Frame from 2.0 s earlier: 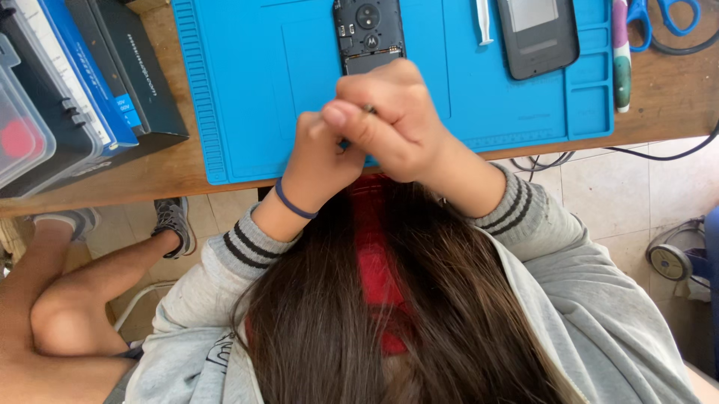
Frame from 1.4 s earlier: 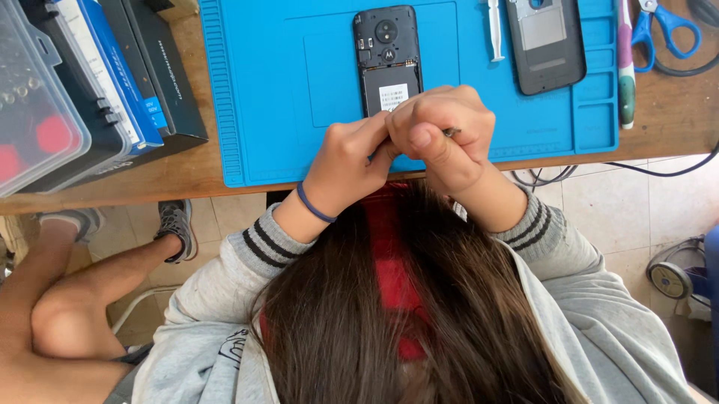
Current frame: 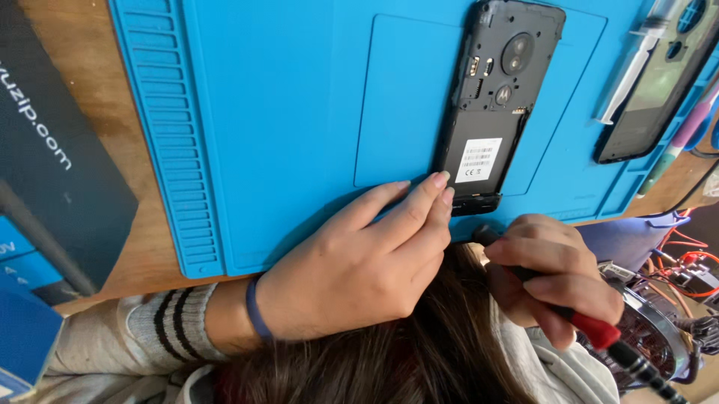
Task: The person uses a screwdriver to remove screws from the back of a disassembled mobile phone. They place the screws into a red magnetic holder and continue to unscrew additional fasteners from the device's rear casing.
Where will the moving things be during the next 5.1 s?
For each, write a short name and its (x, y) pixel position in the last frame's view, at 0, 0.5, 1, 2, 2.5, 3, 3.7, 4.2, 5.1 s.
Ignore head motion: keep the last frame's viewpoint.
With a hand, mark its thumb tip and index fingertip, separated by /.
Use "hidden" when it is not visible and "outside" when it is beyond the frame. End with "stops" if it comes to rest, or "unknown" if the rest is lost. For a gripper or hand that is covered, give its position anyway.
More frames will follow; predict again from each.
red and black screwdriver: (590, 325) (589, 277) (656, 270) (575, 272) (562, 277) (538, 297) (548, 312) (532, 286) (550, 292)
left hand: (440, 246)/(452, 209) (451, 256)/(457, 215) (480, 263)/(490, 222) (491, 254)/(487, 227) (462, 258)/(450, 226) (447, 252)/(453, 219) (439, 255)/(451, 217) (450, 250)/(454, 218) (446, 262)/(446, 224)
right hand: (571, 344)/(547, 288) (559, 273)/(535, 239) (609, 265)/(678, 253) (530, 250)/(547, 244) (514, 249)/(546, 255) (503, 275)/(537, 289) (552, 307)/(548, 305) (497, 273)/(505, 265) (507, 289)/(510, 275)

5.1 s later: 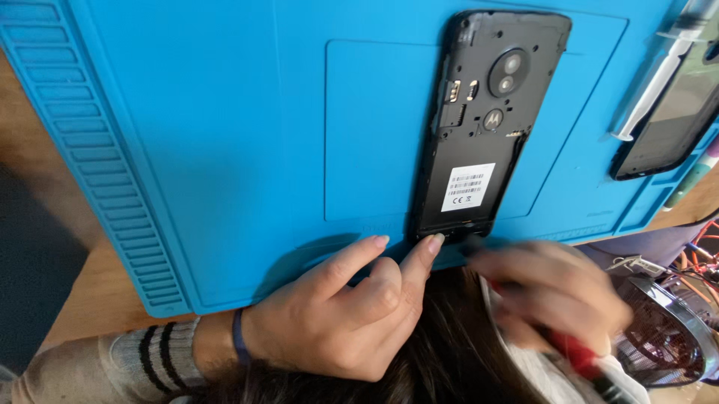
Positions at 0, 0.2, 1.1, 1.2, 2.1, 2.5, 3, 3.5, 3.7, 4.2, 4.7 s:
red and black screwdriver: (550, 331) (614, 348) (558, 199) (539, 195) stops
red magnetic screw holder: outside outside outside outside outside outside outside outside outside (711, 72) outside
left hand: (419, 307)/(428, 254) (428, 308)/(436, 259) (441, 278)/(451, 273) (445, 283)/(462, 264) (450, 322)/(512, 276) (487, 249)/(634, 240) unknown
right hand: (501, 324)/(506, 306) (548, 323)/(556, 324) (579, 240)/(655, 204) (558, 266)/(693, 243) (462, 315)/(505, 263) (548, 329)/(607, 268) (716, 244)/outside (618, 18)/outside outside (658, 150)/outside (658, 123)/outside

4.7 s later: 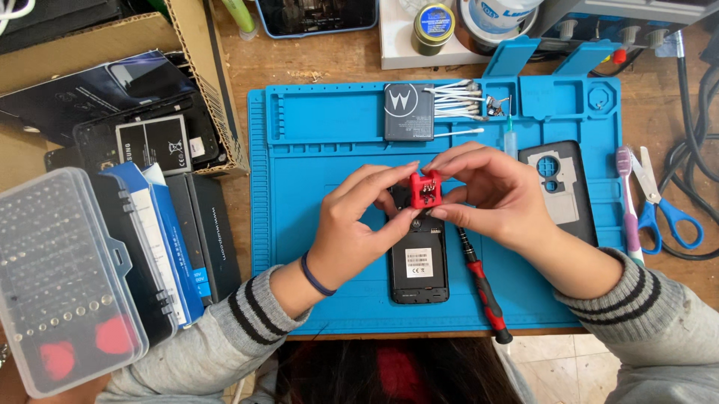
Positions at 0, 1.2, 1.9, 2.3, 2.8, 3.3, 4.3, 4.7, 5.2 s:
red and black screwdriver: (480, 279) (480, 279) (480, 279) (480, 279) (480, 279) (480, 279) (478, 278) (506, 177) (531, 187)
red magnetic screw holder: (425, 190) (424, 207) (419, 199) (401, 163) (396, 164) (402, 156) stops
left hand: (415, 207)/(415, 168) (414, 218)/(432, 180) (413, 214)/(421, 175) (396, 181)/(400, 145) (397, 172)/(402, 146) (424, 207)/(429, 212) (402, 180)/(402, 183) (424, 206)/(419, 207) (426, 217)/(420, 216)
right hand: (436, 215)/(443, 171) (440, 202)/(433, 199) (457, 173)/(449, 175) (461, 168)/(458, 171) (459, 173)/(452, 175) (435, 206)/(426, 209) (496, 291)/(476, 277) (504, 197)/(485, 175) (531, 193)/(531, 169)

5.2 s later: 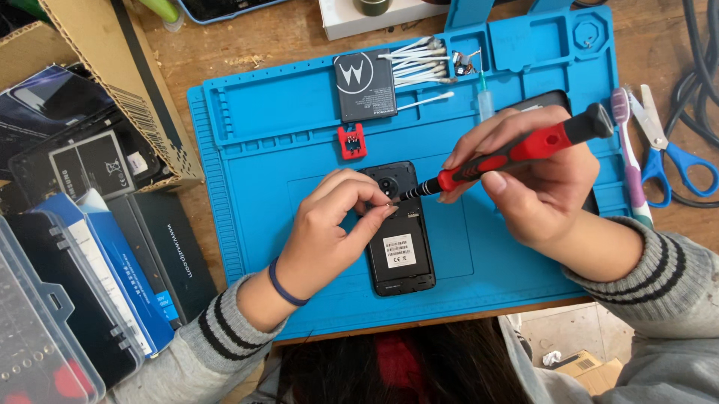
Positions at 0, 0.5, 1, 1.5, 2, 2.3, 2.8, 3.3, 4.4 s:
red and black screwdriver: (494, 163) (491, 168) (491, 180) (494, 177) (474, 200) (471, 197) (458, 190) (451, 188) (451, 251)
tiny screw: (392, 203) (391, 204) (390, 205) (391, 201) (415, 210) (414, 210) (420, 218) hidden hidden
left hand: (389, 208)/(382, 208) (389, 208)/(382, 210) (387, 206)/(381, 209) (387, 208)/(385, 202) (387, 210)/(387, 196) (389, 208)/(388, 197) (388, 208)/(387, 195) outside (452, 297)/(475, 266)
right hand: (491, 173)/(490, 143) (488, 178)/(491, 148) (477, 190)/(483, 163) (482, 185)/(490, 155) (458, 207)/(464, 186) (458, 202)/(460, 183) (446, 202)/(450, 195) (438, 209)/(447, 198) (442, 240)/(437, 212)

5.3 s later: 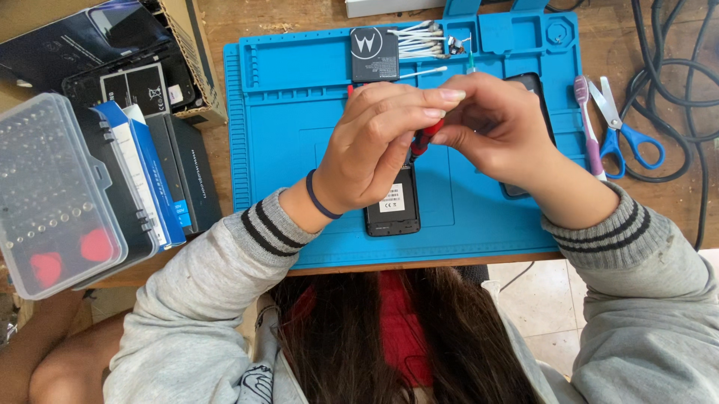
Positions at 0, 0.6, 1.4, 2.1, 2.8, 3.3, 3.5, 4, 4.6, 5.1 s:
red and black screwdriver: (427, 130) (423, 140) (424, 140) (416, 142) (414, 141) (412, 140) (412, 142) hidden hidden (413, 141)
left hand: (411, 133)/(434, 118) (410, 133)/(434, 125) (399, 131)/(428, 127) (395, 126)/(429, 124) (401, 149)/(440, 143) (388, 130)/(426, 119) (388, 130)/(429, 120) (394, 135)/(432, 127) (393, 126)/(430, 125) (391, 123)/(429, 125)
right hand: (432, 137)/(436, 109) (426, 170)/(441, 122) (420, 162)/(442, 115) (427, 150)/(422, 93) (418, 166)/(439, 113) (433, 140)/(430, 120) (425, 137)/(440, 121) (421, 143)/(445, 120) (417, 140)/(441, 121) (439, 133)/(424, 119)

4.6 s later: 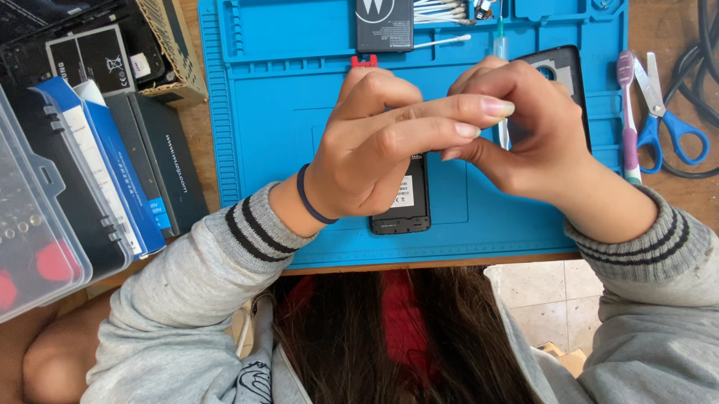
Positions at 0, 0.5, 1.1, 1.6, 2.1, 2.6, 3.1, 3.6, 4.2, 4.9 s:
red and black screwdriver: hidden (438, 148) (436, 148) (438, 144) hidden hidden hidden hidden hidden (460, 129)
left hand: (416, 134)/(464, 133) (413, 128)/(463, 133) (409, 128)/(463, 133) (410, 122)/(460, 125) (417, 138)/(472, 144) (425, 144)/(472, 148) (425, 140)/(472, 149) (416, 135)/(464, 145) (419, 137)/(470, 146) (352, 42)/(358, 54)
right hand: (440, 141)/(472, 120) (470, 137)/(451, 116) (457, 136)/(449, 131) (455, 139)/(462, 109) (444, 161)/(473, 111) (444, 165)/(469, 94) (437, 155)/(478, 112) (458, 138)/(481, 114) (446, 157)/(481, 111) (443, 162)/(449, 118)

